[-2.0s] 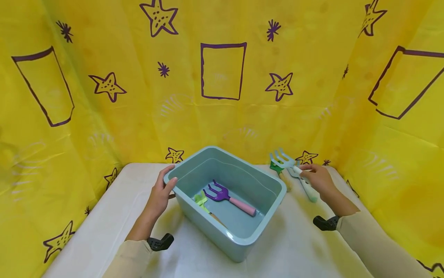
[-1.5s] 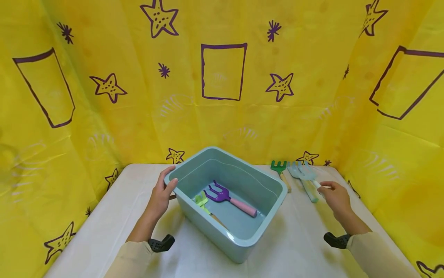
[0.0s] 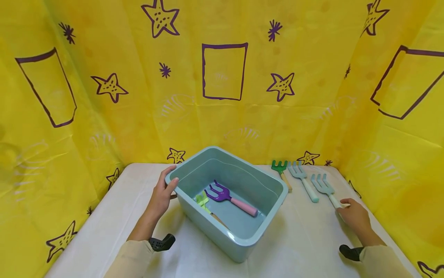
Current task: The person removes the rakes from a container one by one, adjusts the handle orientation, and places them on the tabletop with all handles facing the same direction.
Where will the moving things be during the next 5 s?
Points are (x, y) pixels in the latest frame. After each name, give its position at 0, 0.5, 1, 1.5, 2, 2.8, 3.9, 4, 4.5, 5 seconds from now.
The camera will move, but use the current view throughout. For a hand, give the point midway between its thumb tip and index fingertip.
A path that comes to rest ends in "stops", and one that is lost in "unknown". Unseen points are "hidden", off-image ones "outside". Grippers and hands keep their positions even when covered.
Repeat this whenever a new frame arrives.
light blue rake with mint handle: (332, 198) (332, 198) (330, 194) (325, 186) (322, 183) stops
right hand: (341, 207) (344, 215) (342, 211) (336, 202) (333, 199) (332, 193) (299, 148) (295, 145) (262, 130) (230, 139)

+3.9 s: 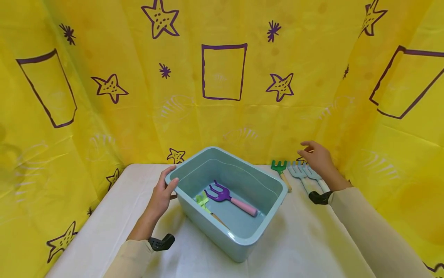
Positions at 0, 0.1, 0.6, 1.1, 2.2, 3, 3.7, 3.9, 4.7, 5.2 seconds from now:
purple rake with pink handle: (232, 200) (232, 200) (232, 200) (232, 200) (232, 200) (231, 200) (227, 208) (224, 205) (223, 191) (222, 187)
right hand: (299, 148) (294, 144) (261, 130) (229, 139) (213, 179) (219, 200) (216, 209) (216, 206) (220, 192) (219, 189)

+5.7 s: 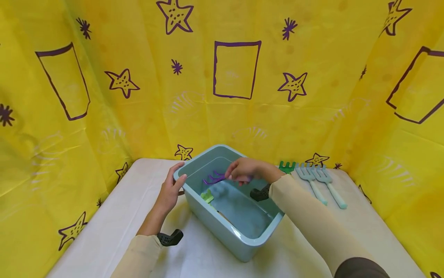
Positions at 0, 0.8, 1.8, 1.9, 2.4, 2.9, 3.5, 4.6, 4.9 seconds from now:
purple rake with pink handle: (229, 178) (258, 164) (315, 171) (321, 174) (338, 183) (350, 192) (357, 199) (360, 206) (361, 206)
right hand: (227, 179) (257, 167) (315, 174) (320, 176) (341, 186) (351, 196) (360, 203) (366, 214) (367, 217)

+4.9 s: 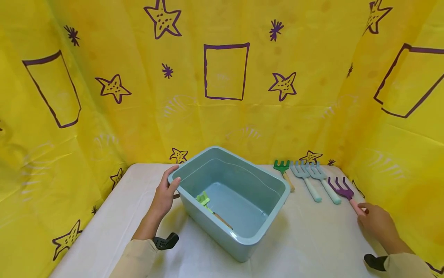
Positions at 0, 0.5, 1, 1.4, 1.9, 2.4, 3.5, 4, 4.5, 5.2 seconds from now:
right hand: (360, 212) (362, 213) (362, 211) (359, 203) (343, 187) (320, 167) (240, 149) (215, 160) (206, 162) (196, 188)

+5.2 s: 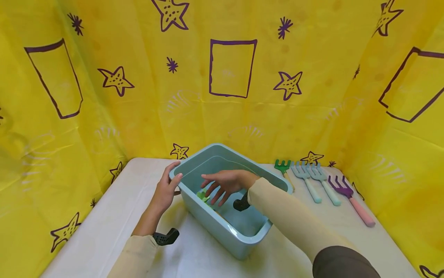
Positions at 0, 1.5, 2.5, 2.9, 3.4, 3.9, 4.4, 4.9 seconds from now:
lime green rake with wooden handle: (212, 208) (215, 206) (222, 193) (219, 192) (219, 184) (221, 175) (228, 162) (254, 153)
right hand: (198, 185) (208, 207) (215, 197) (212, 197) (215, 188) (220, 178) (229, 165) (256, 157)

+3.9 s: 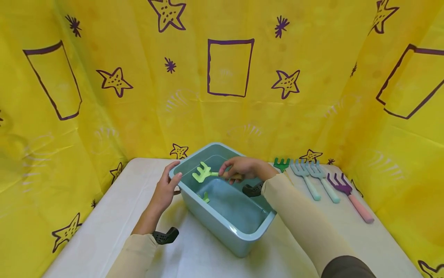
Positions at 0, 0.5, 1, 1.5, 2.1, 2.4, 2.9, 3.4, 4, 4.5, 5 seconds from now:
lime green rake with wooden handle: (220, 175) (227, 161) (253, 152) (277, 159) (297, 185) (304, 198) (305, 211) (302, 212) stops
right hand: (219, 177) (228, 164) (255, 156) (280, 165) (298, 189) (305, 202) (309, 213) (304, 222) (299, 219) (301, 215) (300, 179)

